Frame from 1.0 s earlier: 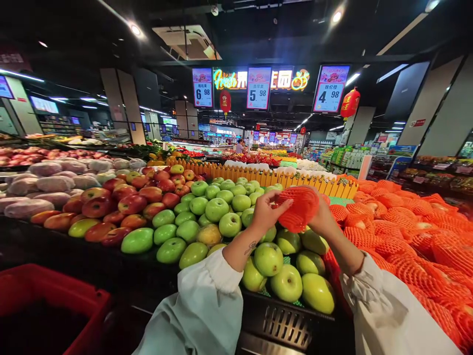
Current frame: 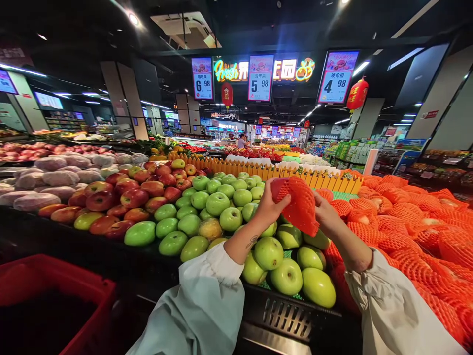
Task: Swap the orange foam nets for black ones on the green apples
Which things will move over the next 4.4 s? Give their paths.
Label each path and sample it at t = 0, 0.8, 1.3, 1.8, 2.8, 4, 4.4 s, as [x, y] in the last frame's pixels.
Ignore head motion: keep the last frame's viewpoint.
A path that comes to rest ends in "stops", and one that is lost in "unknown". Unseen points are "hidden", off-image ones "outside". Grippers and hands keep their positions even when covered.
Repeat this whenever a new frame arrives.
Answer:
orange foam net: [297, 203] [298, 207] [295, 201] [292, 196] [292, 193] [371, 179] [358, 171]

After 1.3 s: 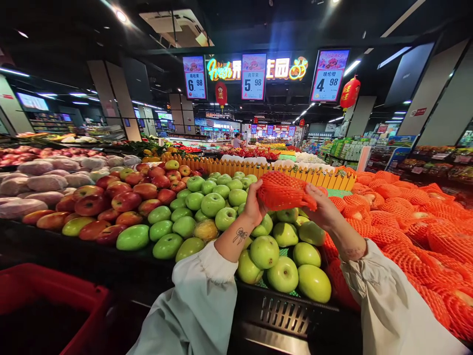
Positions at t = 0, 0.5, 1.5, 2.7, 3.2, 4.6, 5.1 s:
orange foam net: [290, 200] [287, 195] [287, 191] [363, 176] [351, 168] hidden hidden

